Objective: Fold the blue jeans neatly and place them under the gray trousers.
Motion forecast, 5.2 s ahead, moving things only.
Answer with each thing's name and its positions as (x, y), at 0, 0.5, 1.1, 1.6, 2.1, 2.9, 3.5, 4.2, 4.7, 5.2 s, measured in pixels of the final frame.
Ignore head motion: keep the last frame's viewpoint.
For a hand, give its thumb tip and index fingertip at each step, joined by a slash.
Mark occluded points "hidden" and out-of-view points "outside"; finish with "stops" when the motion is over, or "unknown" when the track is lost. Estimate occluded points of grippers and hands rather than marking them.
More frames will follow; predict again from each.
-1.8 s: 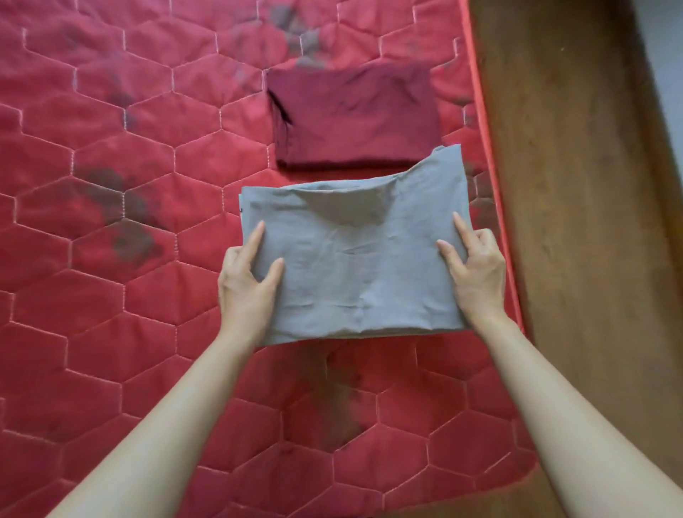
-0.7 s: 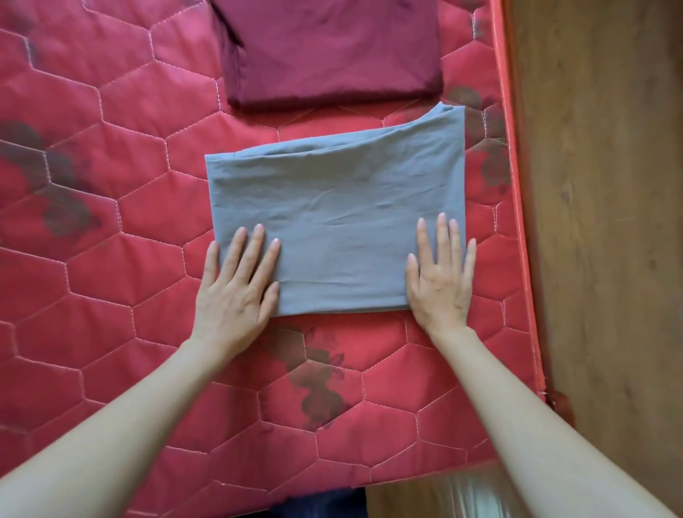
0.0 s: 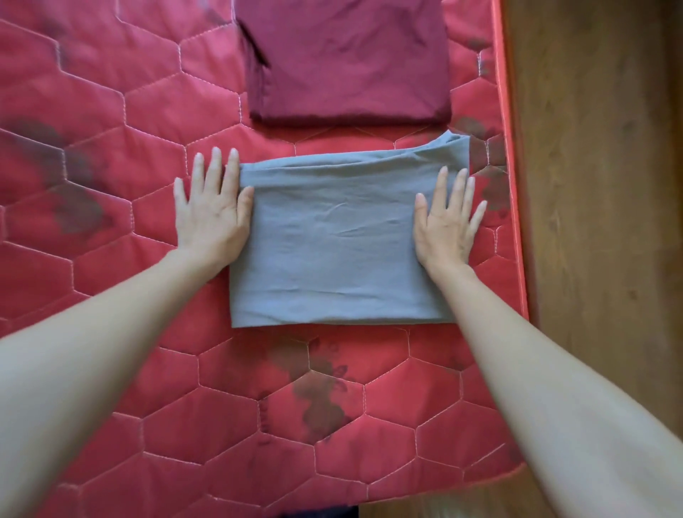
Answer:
left hand: (247, 189)/(230, 154) (97, 379)/(99, 344) outside outside outside unknown
right hand: (424, 198)/(448, 170) (226, 328)/(231, 298) outside outside outside unknown

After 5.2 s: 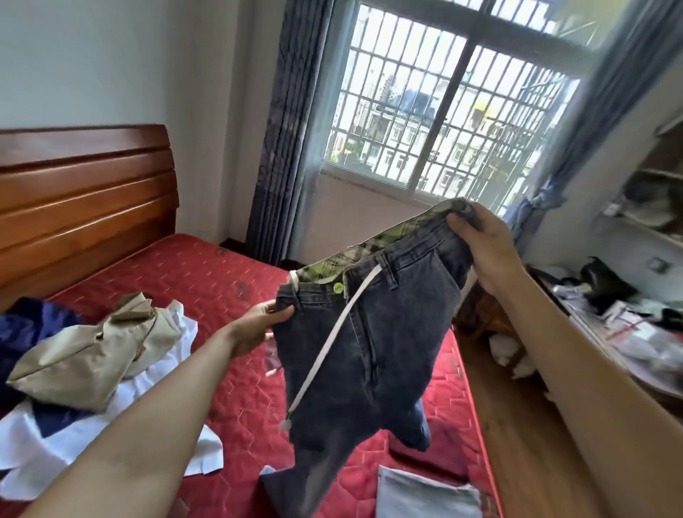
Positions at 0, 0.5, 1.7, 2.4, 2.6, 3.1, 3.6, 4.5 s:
blue jeans: (357, 358) (353, 371) (321, 418) (285, 478) (283, 505) (269, 511) (267, 488) (310, 377)
left hand: (299, 310)/(299, 308) (290, 295)/(287, 274) (346, 316)/(324, 312) (278, 449)/(276, 434) (269, 487)/(272, 467) (250, 459)/(256, 439) (252, 436)/(241, 400) (307, 258)/(306, 260)
right hand: (444, 221)/(445, 214) (478, 260)/(475, 261) (334, 350)/(321, 300) (352, 371)/(340, 366) (342, 411)/(330, 400) (325, 437)/(328, 437) (318, 422)/(337, 433) (395, 274)/(406, 286)

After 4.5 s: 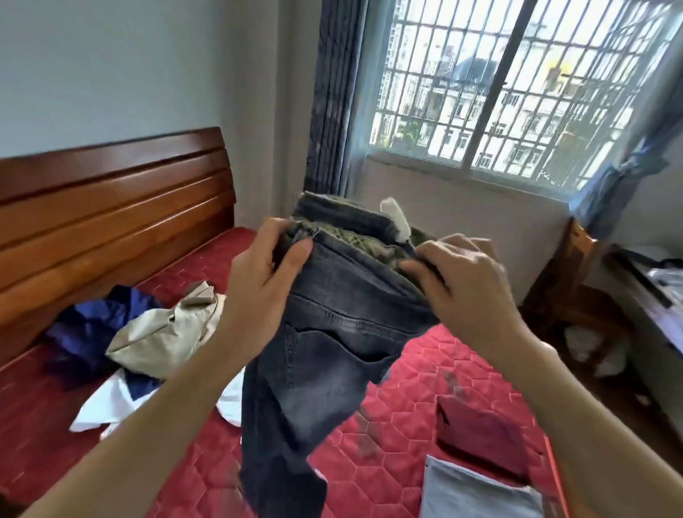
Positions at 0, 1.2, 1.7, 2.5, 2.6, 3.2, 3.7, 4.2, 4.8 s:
blue jeans: (320, 358) (325, 444) (333, 432) (304, 432) (300, 426) (272, 407) (303, 377) (298, 369) (304, 338)
left hand: (305, 238)/(306, 240) (328, 342)/(321, 343) (333, 328)/(344, 326) (264, 325)/(272, 304) (278, 322)/(289, 301) (267, 298)/(282, 281) (288, 256)/(302, 241) (313, 233)/(321, 220) (321, 184)/(337, 169)
right hand: (403, 252)/(420, 266) (385, 356)/(383, 359) (364, 307)/(356, 309) (404, 364)/(405, 367) (389, 354)/(388, 347) (328, 379)/(333, 369) (381, 312)/(382, 317) (340, 359)/(334, 346) (387, 304)/(404, 279)

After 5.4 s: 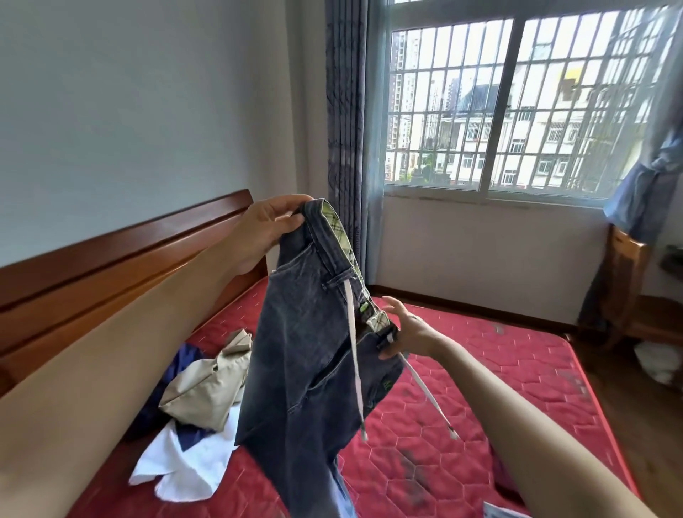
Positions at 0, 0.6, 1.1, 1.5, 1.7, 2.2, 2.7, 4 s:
blue jeans: (309, 374) (316, 400) (316, 379) (322, 417) (321, 417) (287, 400) (277, 388) outside
left hand: (304, 222)/(318, 206) (248, 266)/(249, 258) (307, 298)/(303, 299) (347, 306)/(325, 288) (318, 303)/(308, 291) (306, 314)/(298, 292) (300, 345)/(282, 319) outside
right hand: (382, 359)/(380, 300) (403, 343)/(422, 347) (368, 297)/(375, 294) (332, 276)/(327, 282) (331, 276)/(320, 283) (333, 316)/(330, 299) (344, 290)/(355, 279) (428, 422)/(440, 417)

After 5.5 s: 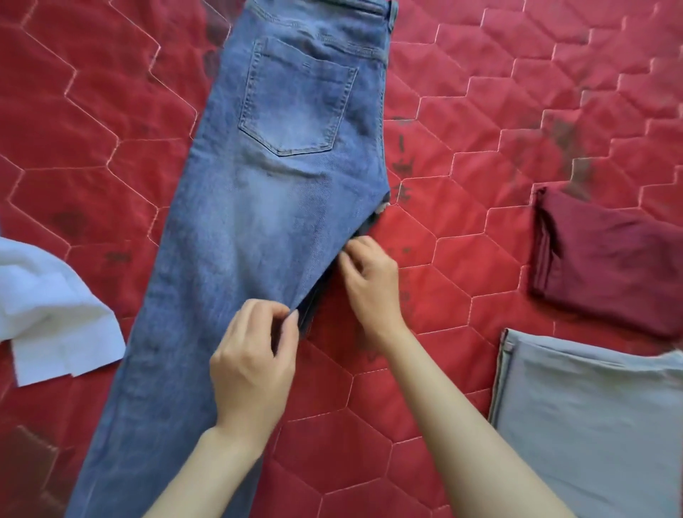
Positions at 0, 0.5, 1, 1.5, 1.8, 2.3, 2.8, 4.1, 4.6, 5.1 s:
blue jeans: (251, 235) (253, 234) (259, 235) (251, 234) (263, 252) stops
left hand: (288, 312)/(284, 323) (301, 324)/(297, 327) (303, 328)/(298, 327) (301, 315)/(301, 273) (300, 314)/(300, 274) (305, 220)/(302, 186) (325, 128)/(322, 92) (320, 139)/(312, 101) (208, 356)/(204, 311) outside/(115, 464)
right hand: (342, 249)/(338, 257) (384, 197)/(395, 189) (364, 227)/(363, 222) (408, 202)/(392, 187) (284, 193)/(294, 156) (345, 171)/(348, 137) (358, 138)/(373, 107) (397, 169)/(412, 142) (264, 288)/(277, 251) (235, 472)/(275, 430)

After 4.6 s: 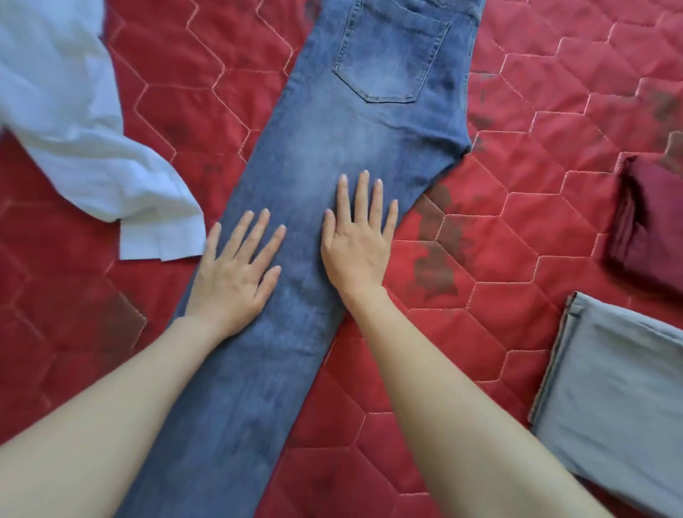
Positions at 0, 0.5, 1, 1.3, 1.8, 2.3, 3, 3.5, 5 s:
blue jeans: (309, 203) (309, 203) (309, 203) (319, 249) (302, 266) (288, 276) (276, 288) (291, 272) (304, 222)
left hand: (276, 268)/(276, 229) (190, 391)/(187, 346) (152, 471)/(147, 415) outside/(127, 502) outside outside outside (149, 399)/(153, 406) (260, 295)/(272, 256)
right hand: (334, 214)/(349, 183) (287, 376)/(327, 346) (225, 494)/(271, 477) outside outside outside outside (239, 465)/(248, 462) (281, 286)/(305, 256)

